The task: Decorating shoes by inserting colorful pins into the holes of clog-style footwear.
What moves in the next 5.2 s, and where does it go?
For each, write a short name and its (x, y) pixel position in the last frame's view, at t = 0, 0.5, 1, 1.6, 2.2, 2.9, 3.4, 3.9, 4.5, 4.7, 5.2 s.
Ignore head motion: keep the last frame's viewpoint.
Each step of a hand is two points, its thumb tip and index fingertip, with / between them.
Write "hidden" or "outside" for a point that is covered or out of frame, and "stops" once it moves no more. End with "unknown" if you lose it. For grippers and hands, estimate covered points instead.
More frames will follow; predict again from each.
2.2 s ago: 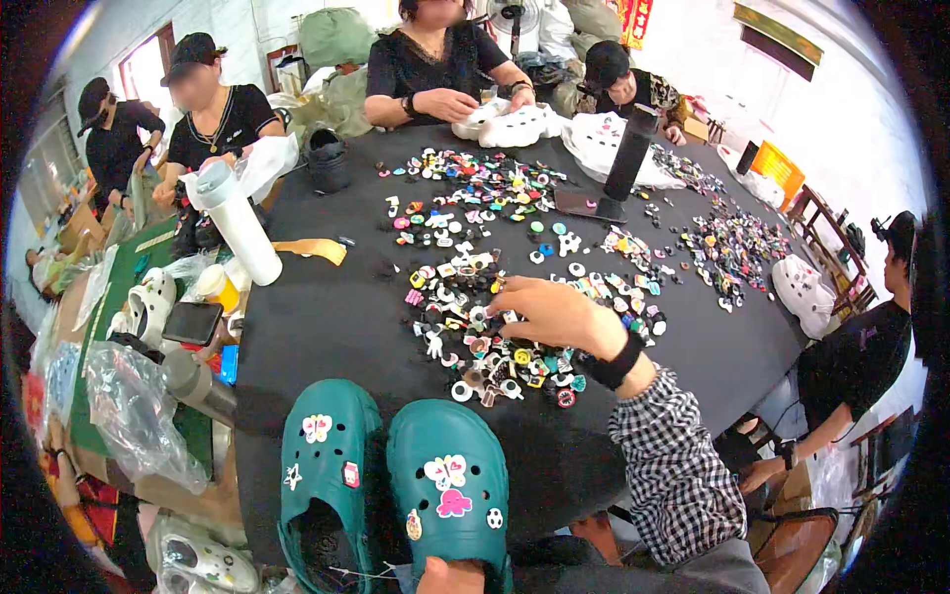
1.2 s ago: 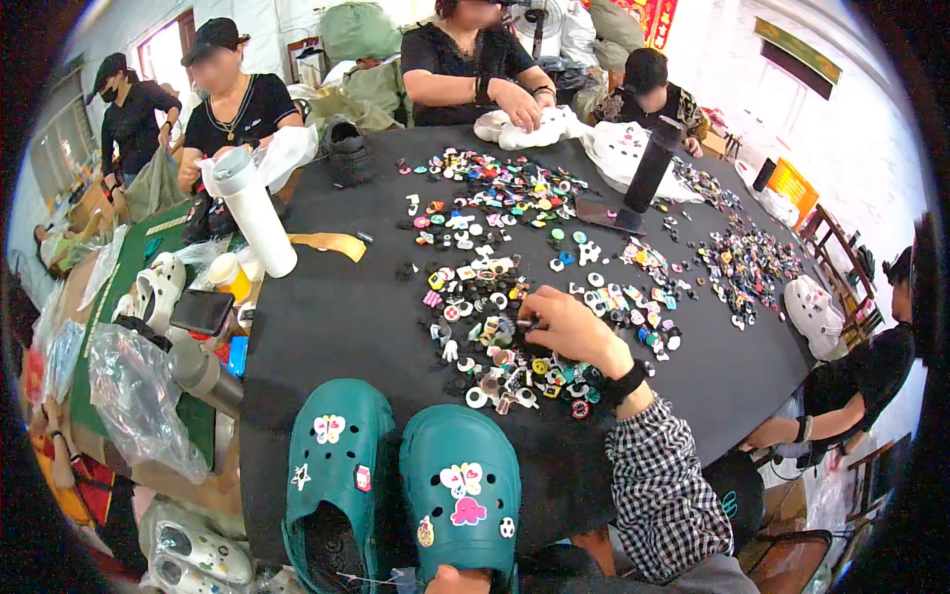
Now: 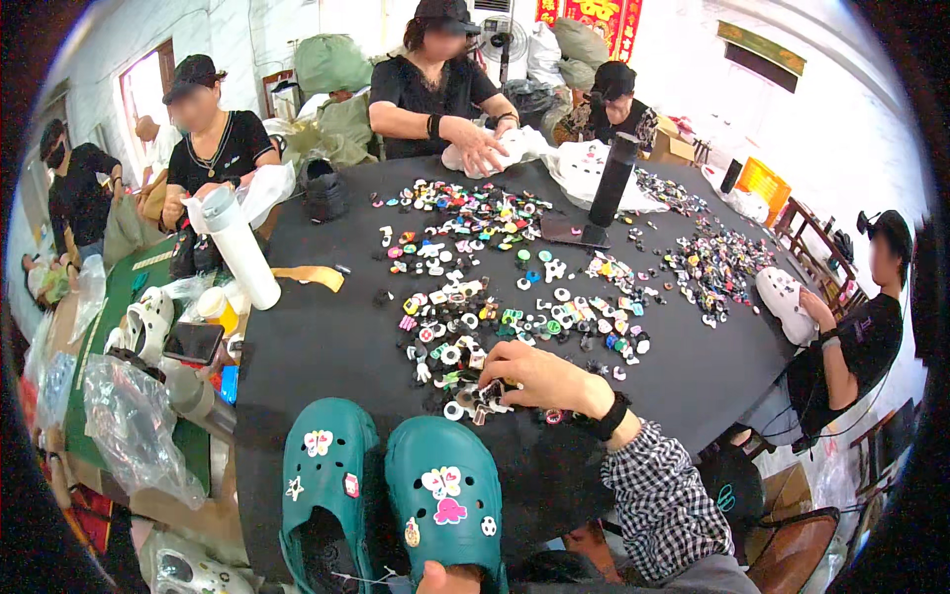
teal clog with star charm: (330, 490) (330, 490) (330, 490) (330, 490) (330, 490) (330, 490) (330, 490) (322, 480) (310, 479) (309, 482) (306, 493)
teal clog with soccer ball charm: (444, 508) (446, 506) (449, 501) (428, 485) (432, 456) (436, 454) (443, 461) (445, 476) stops
pink shoe charm: hidden hidden hidden hidden hidden hidden (509, 246) (481, 329) (487, 326) stops
left hand: (427, 565)/outside (418, 555)/outside (425, 559)/(460, 564) (418, 555)/(448, 536) (423, 538)/(425, 537) (440, 542)/(426, 548) (444, 563)/(449, 510) (316, 592)/(293, 546) (329, 567)/(308, 526) (293, 562)/(308, 532) (287, 518)/(298, 528)
right hand: (502, 399)/(488, 381) (509, 372)/(508, 361) (514, 365)/(507, 343) (534, 308)/(523, 294) (486, 223)/(480, 225) (492, 222)/(490, 216) (506, 247)/(515, 241) (485, 334)/(475, 332) (502, 327)/(480, 320) (507, 323)/(481, 316) (510, 317)/(482, 314)

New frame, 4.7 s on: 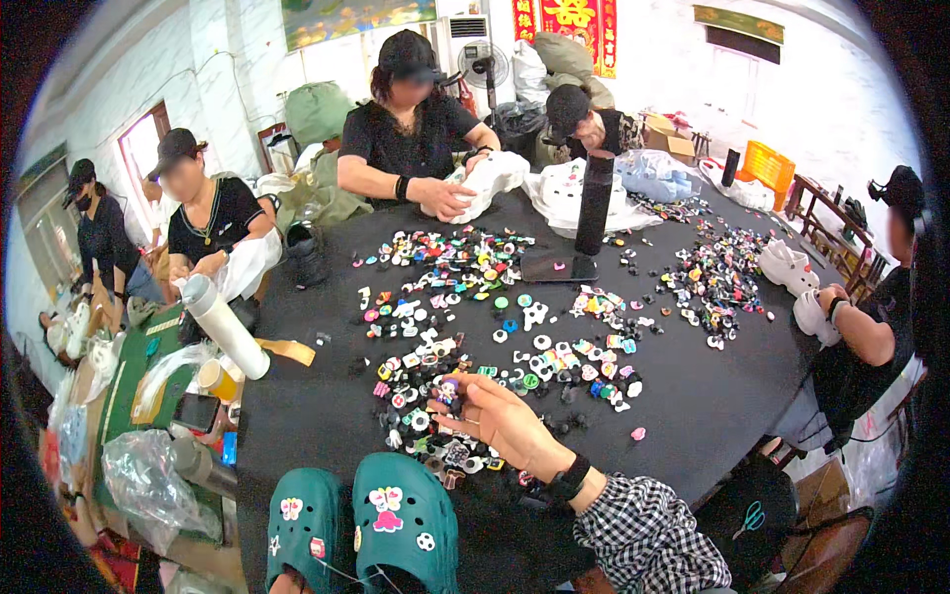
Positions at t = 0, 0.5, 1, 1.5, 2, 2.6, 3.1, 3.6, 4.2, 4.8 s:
teal clog with star charm: (307, 535) (305, 544) (309, 544) (319, 553) (328, 556) (336, 555) (346, 557) (379, 540) (372, 535) (393, 531)
pink shoe charm: (447, 392) (445, 389) (494, 403) (499, 378) (507, 365) (515, 350) (462, 400) (277, 562) (281, 587) (317, 590)
left hand: outside/(287, 581) (266, 570)/(272, 578) (273, 575)/(278, 579) (272, 588)/(283, 593) (276, 592)/(284, 574) (287, 592)/outside outside outside/(319, 572) outside/(329, 584) outside/(380, 580)
right hand: (466, 386)/(441, 380) (467, 381)/(440, 378) (496, 377)/(503, 384) (503, 364)/(498, 370) (511, 357)/(506, 304) (514, 355)/(505, 347) (460, 404)/(442, 401) (288, 569)/(269, 560) (289, 592)/(276, 577) (325, 591)/(317, 576)

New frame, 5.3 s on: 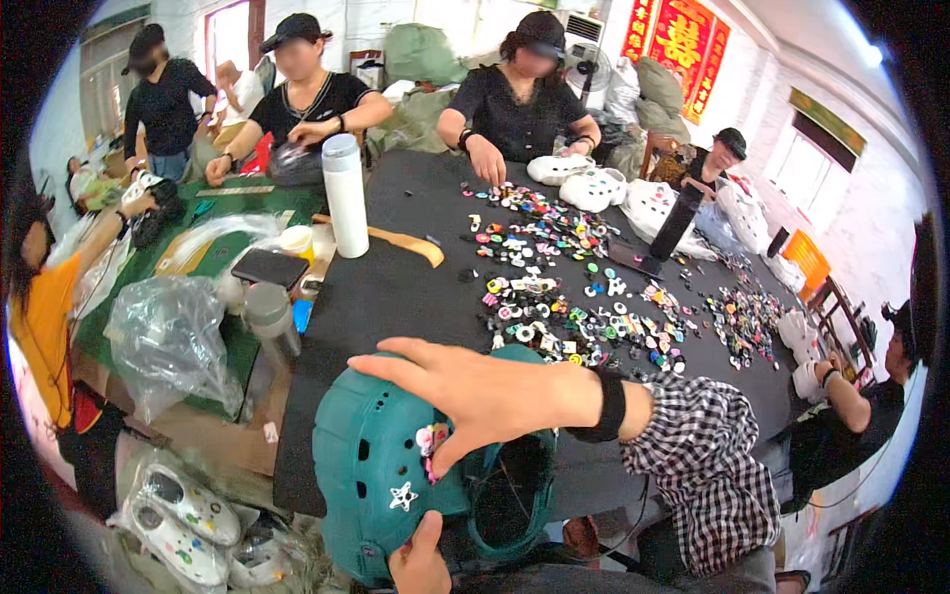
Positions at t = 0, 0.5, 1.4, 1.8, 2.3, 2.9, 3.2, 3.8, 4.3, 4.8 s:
teal clog with star charm: (383, 468) (377, 470) (382, 454) (371, 464) (387, 467) (381, 470) (385, 471) (385, 468) (384, 464) (394, 444)
teal clog with soccer ball charm: (512, 460) (512, 460) (512, 460) (512, 460) (512, 460) (512, 460) (512, 460) (512, 460) (518, 445) (493, 440)
pink shoe charm: (432, 466) (421, 471) (422, 457) (392, 452) (404, 457) (424, 474) (420, 474) (413, 468) (394, 441) (397, 415)
left hand: (434, 533)/(442, 506) (424, 525)/(433, 509) (411, 506)/(408, 485) (383, 504)/(376, 469) (395, 507)/(393, 476) (415, 524)/(396, 492) (421, 528)/(399, 497) (410, 519)/(394, 487) (372, 495)/(382, 470) (374, 483)/(385, 460)
right hand: (443, 467)/(359, 357) (434, 471)/(354, 367) (471, 454)/(437, 375) (508, 547)/(501, 509) (479, 545)/(462, 514) (429, 498)/(440, 471) (434, 492)/(434, 473) (457, 504)/(444, 468) (481, 568)/(478, 544) (487, 567)/(478, 549)

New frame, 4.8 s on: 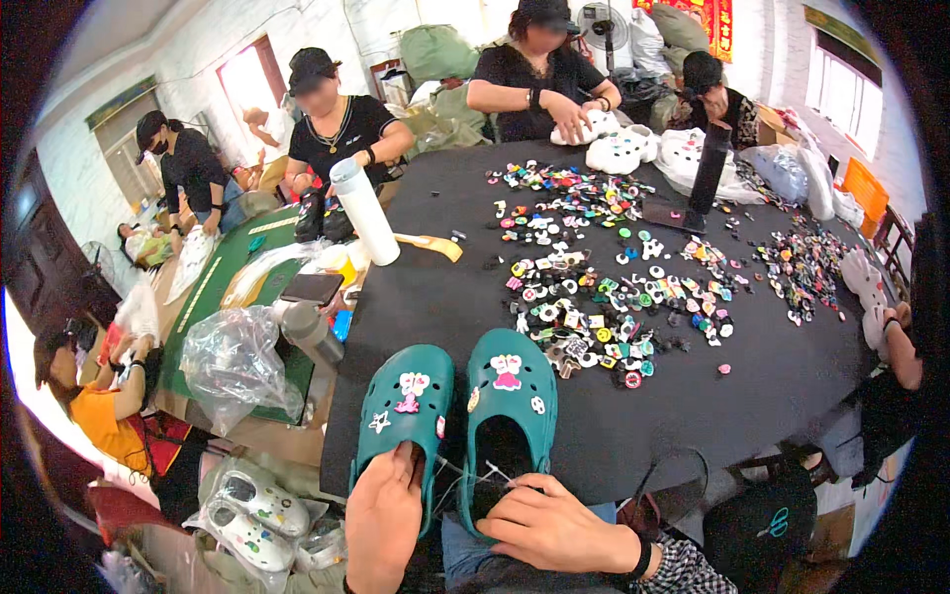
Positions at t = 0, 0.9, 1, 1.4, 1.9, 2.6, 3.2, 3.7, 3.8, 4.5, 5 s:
teal clog with star charm: (404, 431) (396, 439) (394, 440) (351, 465) (170, 465) (256, 423) (239, 379) (238, 363) stops
teal clog with soccer ball charm: (509, 423) (515, 433) (519, 436) (440, 448) (237, 436) (290, 388) (263, 343) stops
pink shoe charm: (407, 404) (396, 399) (395, 399) (376, 410) (138, 450) (242, 405) (220, 367) hidden hidden hidden hidden
clear plastic shoe bag: (252, 520) (252, 520) (252, 520) (252, 520) (252, 520) (252, 520) (252, 520) (252, 520) (252, 520) (245, 514) (234, 498)
left hand: (384, 466)/(397, 445) (364, 519)/(357, 483) (368, 523)/(355, 485) (440, 560)/(357, 529) (321, 528)/(252, 524) (320, 458)/(270, 431) (285, 404)/(249, 381) (280, 384)/(245, 364) (274, 409)/(240, 389) (220, 525)/(224, 523) (167, 519)/(154, 506)
right hand: (496, 550)/(484, 532) (432, 536)/(402, 508) (436, 539)/(416, 516) (401, 562)/(394, 526) (235, 531)/(222, 521) (336, 441)/(280, 419) (289, 375)/(263, 374) (296, 403)/(258, 383) (301, 432)/(268, 415) (354, 511)/(324, 499) (329, 524)/(276, 445)

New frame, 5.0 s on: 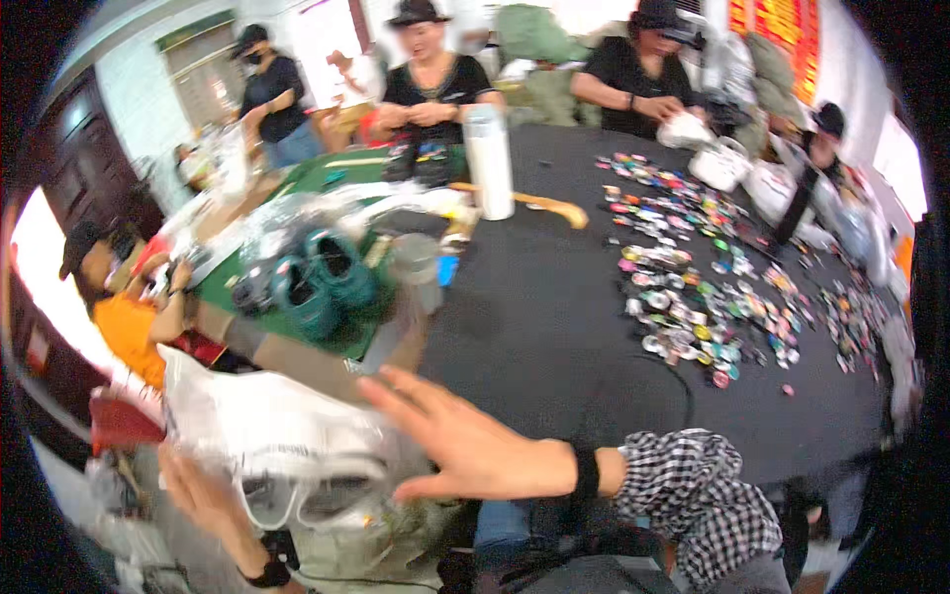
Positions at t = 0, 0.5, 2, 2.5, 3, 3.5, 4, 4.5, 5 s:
pair of white clogs with charms: (289, 453) (538, 409) (530, 361) (530, 361) (528, 377) (537, 381) (538, 394) (538, 394) (526, 389)
clear plastic shoe bag: (282, 443) (549, 398) stops
left hand: (185, 454)/(172, 436) (567, 446)/(593, 388) (523, 536)/(522, 529) (512, 538)/(523, 538) (444, 511)/(452, 526) (482, 524)/(449, 480) (504, 510)/(502, 494) (513, 516)/(510, 512) (605, 542)/(606, 535)
right hand: (409, 488)/(376, 389) (587, 478)/(638, 401) (574, 512)/(579, 495) (557, 533)/(557, 515) (659, 426)/(651, 449) (703, 434)/(707, 417) (583, 505)/(585, 484) (557, 523)/(549, 502) (566, 432)/(595, 393)

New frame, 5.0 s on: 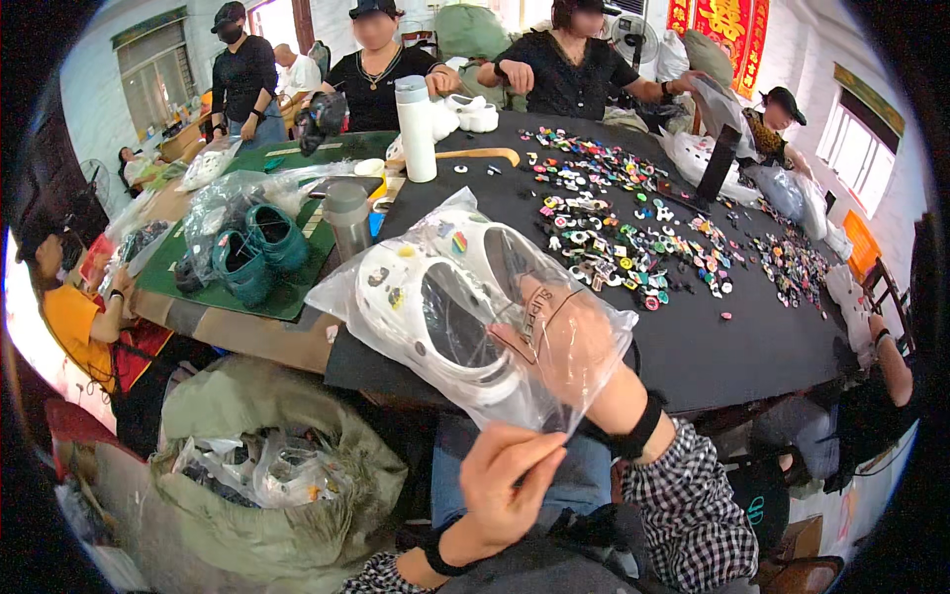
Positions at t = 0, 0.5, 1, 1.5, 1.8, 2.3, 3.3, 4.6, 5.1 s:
pair of white clogs with charms: (453, 297) (469, 343) (518, 384) (527, 395) (593, 351) (606, 357) (606, 363) (557, 319) (545, 349)
clear plastic shoe bag: (475, 315) (469, 353) (509, 376) (486, 376) (389, 408) (257, 380) (171, 246) (178, 382) (202, 392)
left hand: (560, 450)/(557, 434) (510, 464)/(514, 444) (394, 352)/(389, 326) (345, 339)/(362, 338) (236, 396)/(253, 385) (158, 426)/(143, 401) (208, 225)/(208, 201) (249, 357)/(229, 325) (247, 390)/(201, 388)
right hand: (498, 340)/(521, 300) (568, 360)/(557, 341) (623, 405)/(604, 398) (633, 409)/(622, 390) (686, 357)/(680, 338) (693, 360)/(691, 344) (690, 385)/(688, 354) (659, 333)/(662, 309) (640, 355)/(639, 329)

